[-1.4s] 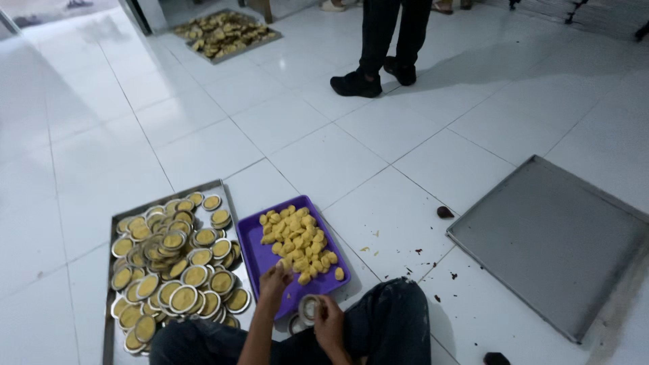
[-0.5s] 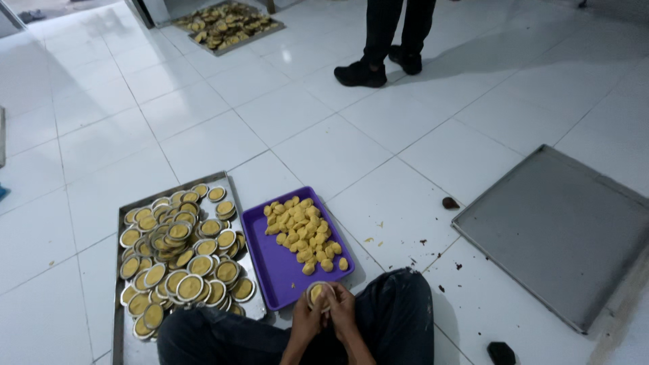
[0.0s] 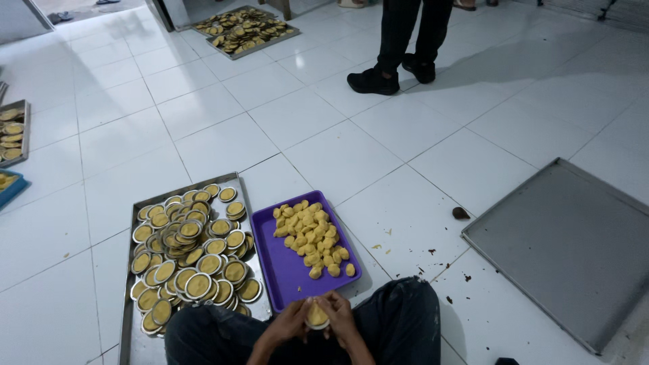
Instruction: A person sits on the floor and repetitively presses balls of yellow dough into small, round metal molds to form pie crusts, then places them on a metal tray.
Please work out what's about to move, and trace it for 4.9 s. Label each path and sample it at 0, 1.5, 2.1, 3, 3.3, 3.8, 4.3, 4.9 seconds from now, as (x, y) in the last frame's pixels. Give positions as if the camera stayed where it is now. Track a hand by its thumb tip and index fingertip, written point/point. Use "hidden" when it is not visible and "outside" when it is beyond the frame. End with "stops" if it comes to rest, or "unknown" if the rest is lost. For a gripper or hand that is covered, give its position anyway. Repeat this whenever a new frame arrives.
small round metal mold: hidden (327, 296) (326, 304) (324, 321) (255, 270) (184, 260) hidden hidden
yellow dough ball: hidden (312, 278) (325, 307) (326, 321) (258, 269) (190, 258) hidden hidden
left hand: (313, 300)/(316, 316) (319, 279)/(309, 283) (319, 302)/(323, 302) (323, 307)/(327, 320) (261, 281)/(256, 267) (197, 256)/(186, 255) outside outside
right hand: (317, 299)/(319, 303) (340, 294)/(339, 294) (336, 294)/(331, 293) (324, 305)/(325, 307) (327, 301)/(319, 299) (321, 306)/(316, 302) (321, 302)/(317, 293) (325, 304)/(322, 290)

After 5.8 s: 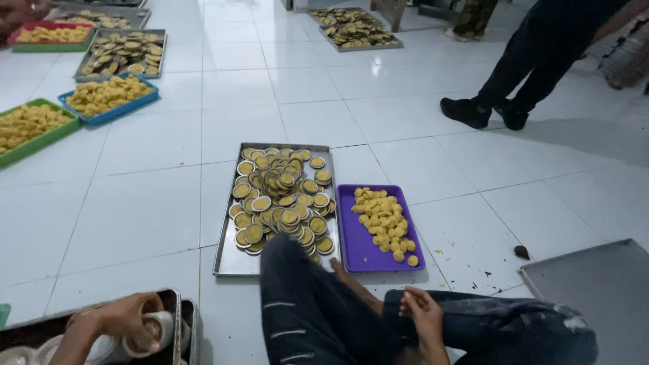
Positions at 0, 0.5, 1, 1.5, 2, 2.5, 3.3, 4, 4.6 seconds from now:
purple plastic tray of dough balls: (379, 227) (379, 227) (379, 227) (379, 227) (374, 232) (378, 246) stops
stack of round metal molds: (148, 333) (137, 309) (331, 253) (382, 310) stops
yellow dough ball: hidden hidden hidden hidden hidden hidden hidden (352, 228) (366, 266)
left hand: (158, 349)/(162, 316) (134, 319)/(136, 288) (338, 244)/(342, 247) (383, 309)/(370, 302) (355, 284)/(353, 281) (366, 260)/(347, 243) (369, 269)/(363, 265) (357, 225)/(345, 227) (373, 269)/(368, 261)
right hand: (406, 295)/(405, 289) (404, 305)/(405, 300) (385, 274)/(377, 264) (386, 312)/(384, 310) (386, 304)/(379, 296) (389, 315)/(387, 306) (383, 306)/(383, 294) (391, 289)/(389, 290) (387, 281)/(385, 287)

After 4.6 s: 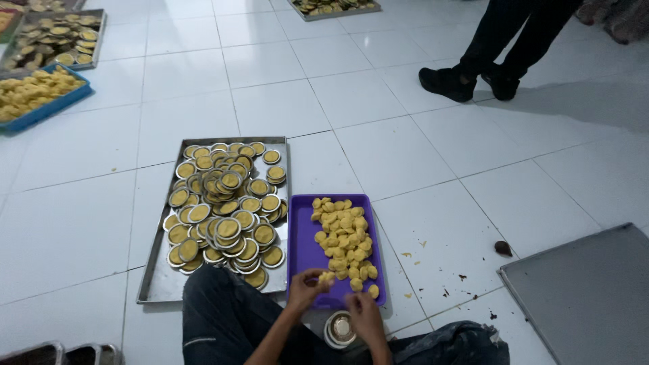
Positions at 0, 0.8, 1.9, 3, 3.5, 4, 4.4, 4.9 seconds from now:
small round metal mold: (342, 326) (342, 326) (338, 329) (349, 296) (345, 298) (349, 298) stops
yellow dough ball: (326, 279) (304, 281) (297, 300) (337, 293) (344, 300) (349, 301) (350, 297) (352, 293)
yellow dough ball: hidden (344, 296) (313, 277) stops
left hand: (334, 282)/(330, 272) (308, 269)/(309, 266) (294, 285)/(305, 290) (335, 277)/(339, 282) (347, 294)/(338, 281) (350, 297)/(347, 290) (349, 284)/(352, 285) (338, 278)/(348, 297)
right hand: (348, 296)/(347, 302) (344, 289)/(348, 282) (351, 318)/(342, 311) (363, 285)/(358, 282) (360, 286)/(355, 285) (365, 286)/(360, 284) (356, 282)/(354, 282) (342, 298)/(346, 283)

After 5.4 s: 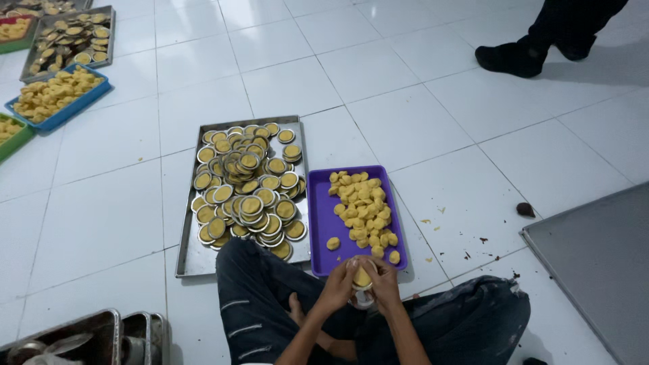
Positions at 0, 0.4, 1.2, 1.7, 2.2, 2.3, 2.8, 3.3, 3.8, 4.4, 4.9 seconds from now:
small round metal mold: (362, 275) (332, 255) (262, 220) stops
small round metal mold: hidden (362, 294) (362, 294) (362, 293) (362, 292) (361, 292) (366, 267) (371, 260) (372, 263) (372, 263) (359, 273)
yellow dough ball: (362, 276) (332, 255) (262, 220) stops
yellow dough ball: hidden hidden (338, 211) (338, 211) (335, 213) (337, 213) (328, 216) (370, 259) (372, 262) (372, 263) (359, 275)
left hand: (356, 262)/(364, 270) (325, 246)/(330, 252) (347, 230)/(337, 217) (344, 219)/(335, 211) (338, 212)/(331, 214) (339, 211)/(335, 216) (331, 211)/(332, 225) (376, 261)/(363, 249) (377, 263)/(365, 249) (373, 259)/(378, 280) (355, 260)/(363, 261)
right hand: (362, 260)/(357, 260) (354, 271)/(354, 260) (369, 287)/(366, 277) (368, 285)/(366, 284) (360, 284)/(361, 284) (359, 284)/(362, 285) (372, 260)/(372, 260) (389, 254)/(383, 251) (386, 252)/(376, 257) (371, 264)/(372, 251) (361, 266)/(358, 265)

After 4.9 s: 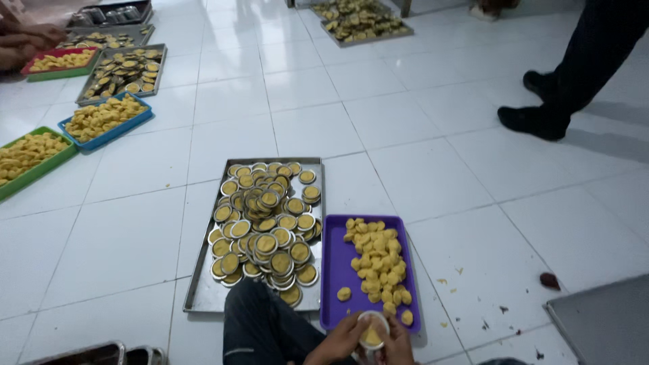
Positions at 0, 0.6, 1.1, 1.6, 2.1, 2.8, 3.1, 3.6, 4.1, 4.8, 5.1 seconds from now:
small round metal mold: (372, 331) (261, 243) stops
small round metal mold: (372, 353) (372, 353) (374, 352) (379, 327) (376, 333) (369, 338) (362, 336) (286, 242) (303, 235) stops
small round metal mold: hidden hidden hidden (374, 354) (374, 354) (374, 354) (374, 354) (374, 354) (379, 355) (371, 336) (369, 335)
yellow dough ball: (344, 294) (344, 294) (344, 294) (344, 294) (344, 294) (344, 294) (344, 294) (344, 294) (337, 298) (370, 334) (367, 333)
yellow dough ball: (372, 334) (261, 243) stops
yellow dough ball: hidden hidden (347, 241) (359, 281) (375, 331) (369, 337) (362, 335) (286, 241) (303, 235) stops
left hand: (369, 315)/(377, 317) (274, 252)/(268, 243) (346, 247)/(344, 247) (355, 276)/(351, 288) (381, 328)/(365, 319) (365, 321)/(368, 333) (359, 317)/(355, 330) (292, 249)/(294, 248) (347, 307)/(341, 297) (378, 326)/(372, 322) (371, 325)/(372, 326)
right hand: (374, 321)/(371, 319) (379, 351)/(372, 336) (382, 352)/(380, 342) (386, 323)/(384, 322) (392, 325)/(385, 323) (374, 324)/(373, 317) (374, 318)/(369, 318) (381, 346)/(372, 330) (387, 342)/(386, 333) (384, 323)/(376, 325) (375, 325)/(372, 319)

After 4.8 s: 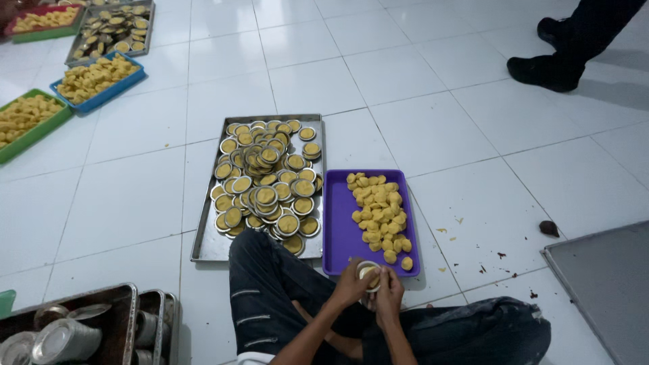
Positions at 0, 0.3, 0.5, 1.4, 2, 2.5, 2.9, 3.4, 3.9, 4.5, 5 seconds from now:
small round metal mold: (369, 276) (367, 274) (369, 272) (270, 191) (266, 195) stops
small round metal mold: hidden hidden hidden (378, 302) (382, 294) (381, 263) (374, 260) (372, 260) (269, 211) stops
yellow dough ball: (369, 275) (366, 273) (369, 272) (270, 191) (266, 195) stops
yellow dough ball: (357, 216) (357, 216) (357, 216) (357, 216) (353, 221) (374, 260) (373, 257) (372, 260) (270, 210) stops
yellow dough ball: hidden hidden hidden hidden hidden hidden hidden (364, 213) (364, 213) (363, 213) (344, 246)
left hand: (377, 269)/(371, 267) (370, 269)/(371, 270) (364, 261)/(370, 281) (280, 200)/(276, 194) (358, 222)/(350, 222) (374, 260)/(374, 256) (378, 251)/(374, 259) (370, 248)/(380, 253) (268, 204)/(260, 198) (366, 220)/(358, 223) (353, 248)/(344, 241)
right hand: (384, 268)/(376, 270) (374, 269)/(371, 264) (370, 273)/(371, 262) (383, 294)/(376, 286) (386, 290)/(383, 277) (393, 255)/(386, 255) (379, 255)/(379, 252) (377, 255)/(375, 252) (381, 288)/(375, 278) (381, 291)/(377, 278) (388, 286)/(388, 277)

